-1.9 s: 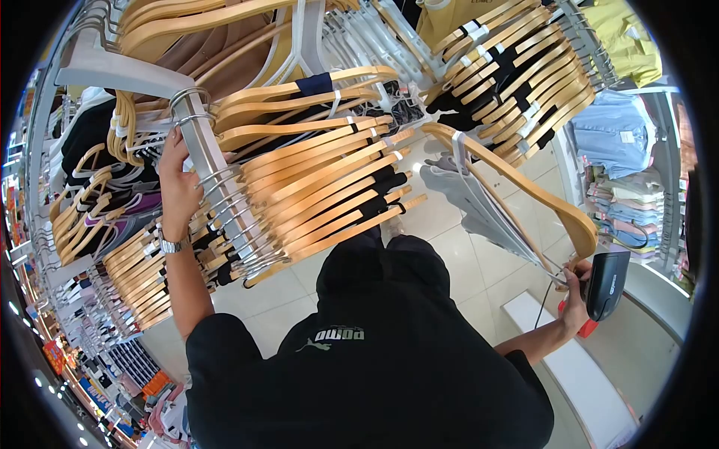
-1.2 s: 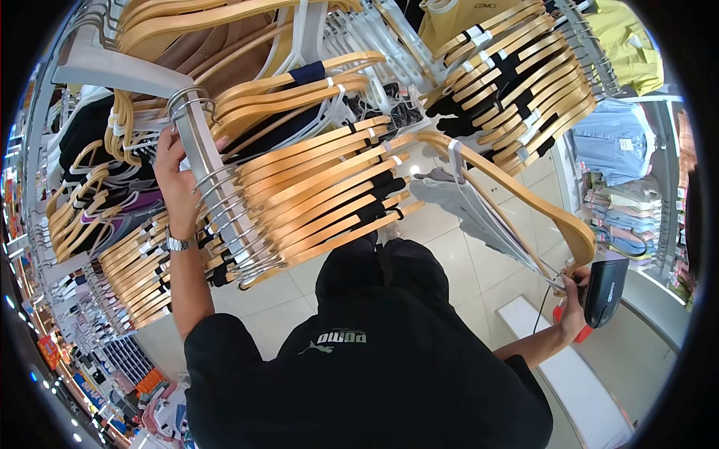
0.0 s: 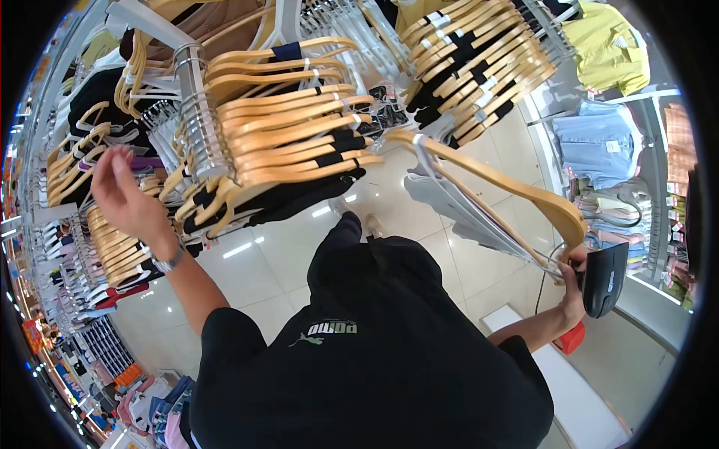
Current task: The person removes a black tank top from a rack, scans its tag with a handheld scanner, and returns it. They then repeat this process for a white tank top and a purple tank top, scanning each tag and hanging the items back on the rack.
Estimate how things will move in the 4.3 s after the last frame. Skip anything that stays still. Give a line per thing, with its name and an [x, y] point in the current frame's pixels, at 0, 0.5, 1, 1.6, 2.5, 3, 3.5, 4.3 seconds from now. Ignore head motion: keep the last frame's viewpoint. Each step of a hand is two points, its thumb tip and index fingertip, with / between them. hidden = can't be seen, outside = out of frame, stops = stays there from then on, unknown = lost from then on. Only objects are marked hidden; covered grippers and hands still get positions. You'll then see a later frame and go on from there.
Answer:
black handheld barcode scanner: [603, 281] [582, 246] [403, 156] [319, 149] [320, 154] [367, 138] [452, 200] [386, 264]
wooden hanger: [532, 196] [465, 214] [301, 169] [257, 173] [266, 178] [267, 178] [295, 228] [295, 228]
white printed tank top: [461, 216] [428, 274] [315, 270] [285, 267] [281, 261] [293, 251] [317, 252] [335, 280]
left hand: [115, 161]/[111, 149] [338, 262]/[332, 234] [222, 259]/[215, 246] [201, 262]/[200, 247] [212, 271]/[211, 248] [278, 262]/[273, 232] [309, 265]/[314, 251] [300, 298]/[306, 275]
right hand: [561, 266]/[572, 257] [529, 256]/[538, 239] [394, 223]/[389, 186] [331, 210]/[330, 187] [334, 204]/[335, 186] [358, 181]/[367, 171] [421, 220]/[429, 216] [370, 279]/[364, 259]

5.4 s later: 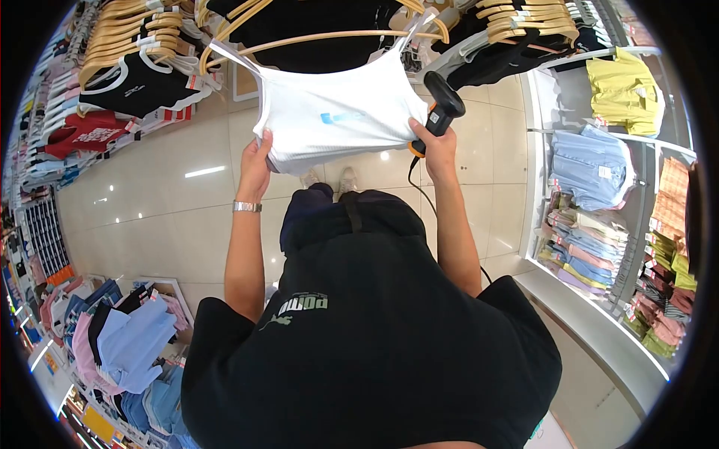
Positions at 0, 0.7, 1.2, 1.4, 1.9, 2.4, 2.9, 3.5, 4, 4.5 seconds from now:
black handheld barcode scanner: [440, 107] [432, 107] [424, 115] [433, 111] [465, 91] [427, 117] [457, 107] [382, 101] [407, 108] [398, 123]
white printed tank top: [337, 114] [339, 103] [335, 102] [335, 104] [342, 105] [342, 122] [345, 117] [328, 92] [328, 83] [328, 83]
left hand: [267, 130]/[278, 128] [274, 124]/[275, 117] [273, 122]/[274, 121] [259, 130]/[268, 132] [244, 122]/[257, 125] [318, 159]/[321, 152] [269, 142]/[280, 141] [368, 163]/[359, 129] [343, 127]/[351, 119] [349, 130]/[337, 113]
right hand: [412, 120]/[420, 117] [407, 121]/[411, 112] [400, 139]/[404, 131] [410, 129]/[415, 125] [442, 107]/[444, 102] [406, 151]/[408, 135] [431, 127]/[437, 121] [362, 139]/[369, 126] [387, 144]/[393, 135] [375, 164]/[386, 152]

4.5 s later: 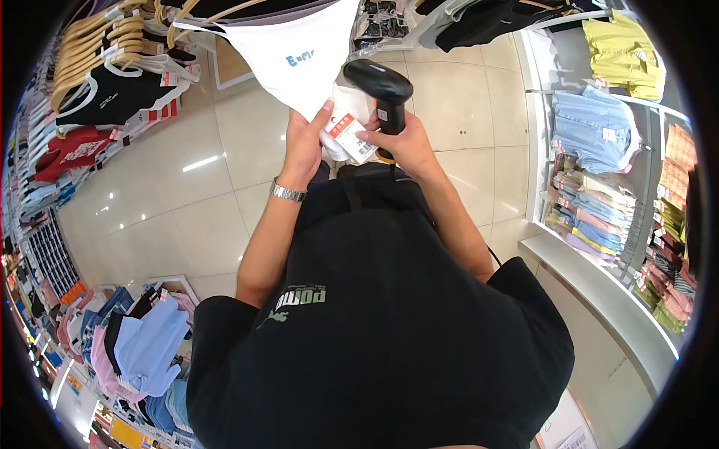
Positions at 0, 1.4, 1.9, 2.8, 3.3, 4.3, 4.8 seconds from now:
black handheld barcode scanner: [382, 90] [365, 141] [368, 140] outside outside outside outside
wooden hanger: [230, 10] [230, 10] [230, 10] [230, 10] outside outside outside
white printed tank top: [299, 56] [296, 49] [295, 50] [307, 54] [277, 33] [231, 17] [287, 16]
light purple tank top: [275, 15] [275, 15] [275, 15] [275, 15] hidden hidden outside
left hand: [328, 104]/[314, 87] [320, 103]/[309, 90] [320, 104]/[309, 91] [335, 125]/[335, 112] [282, 101]/[275, 93] [185, 3]/outside [287, 60]/[279, 44]
right hand: [361, 137]/[372, 123] [369, 171]/[376, 155] [371, 174]/[379, 160] [346, 10]/outside outside outside outside

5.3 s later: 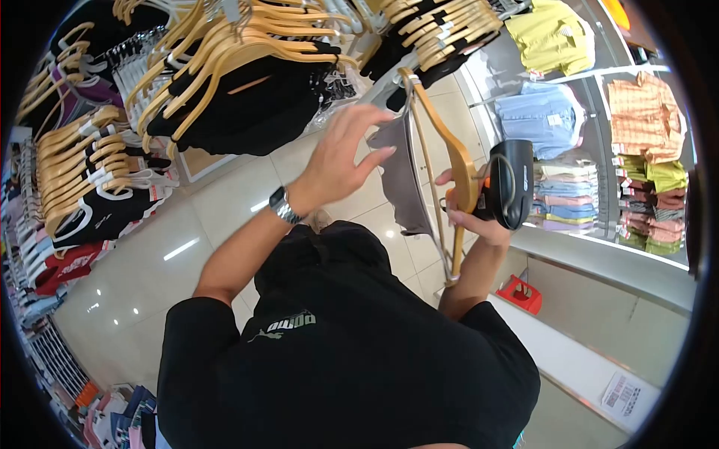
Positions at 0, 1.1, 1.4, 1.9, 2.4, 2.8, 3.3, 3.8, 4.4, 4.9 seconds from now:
black handheld barcode scanner: [508, 185] [450, 66] [413, 62] [399, 67] [402, 66] [392, 72] [377, 137] [333, 123] [362, 146] [382, 178]
wooden hanger: [458, 168] [250, 69] [247, 66] [256, 73] [255, 65] [251, 62] stops
light purple tank top: [402, 174] [289, 183] [262, 166] [276, 157] [268, 152] [271, 143] [277, 129] [272, 143] [286, 181] [304, 194]
left hand: [389, 152]/[390, 119] [202, 148]/[192, 158] [199, 141]/[188, 148] [206, 139]/[193, 141] [204, 137]/[191, 137] [199, 136]/[177, 127] [249, 159]/[238, 159] [260, 171]/[251, 165] [276, 201]/[286, 185] [287, 225]/[289, 209]
right hand: [454, 216]/[473, 189] [422, 111]/[428, 86] [389, 95]/[398, 78] [377, 89]/[386, 78] [379, 83]/[388, 75] [371, 84]/[378, 77] [364, 153]/[358, 133] [332, 149]/[319, 130] [358, 167]/[340, 144] [388, 197]/[358, 179]

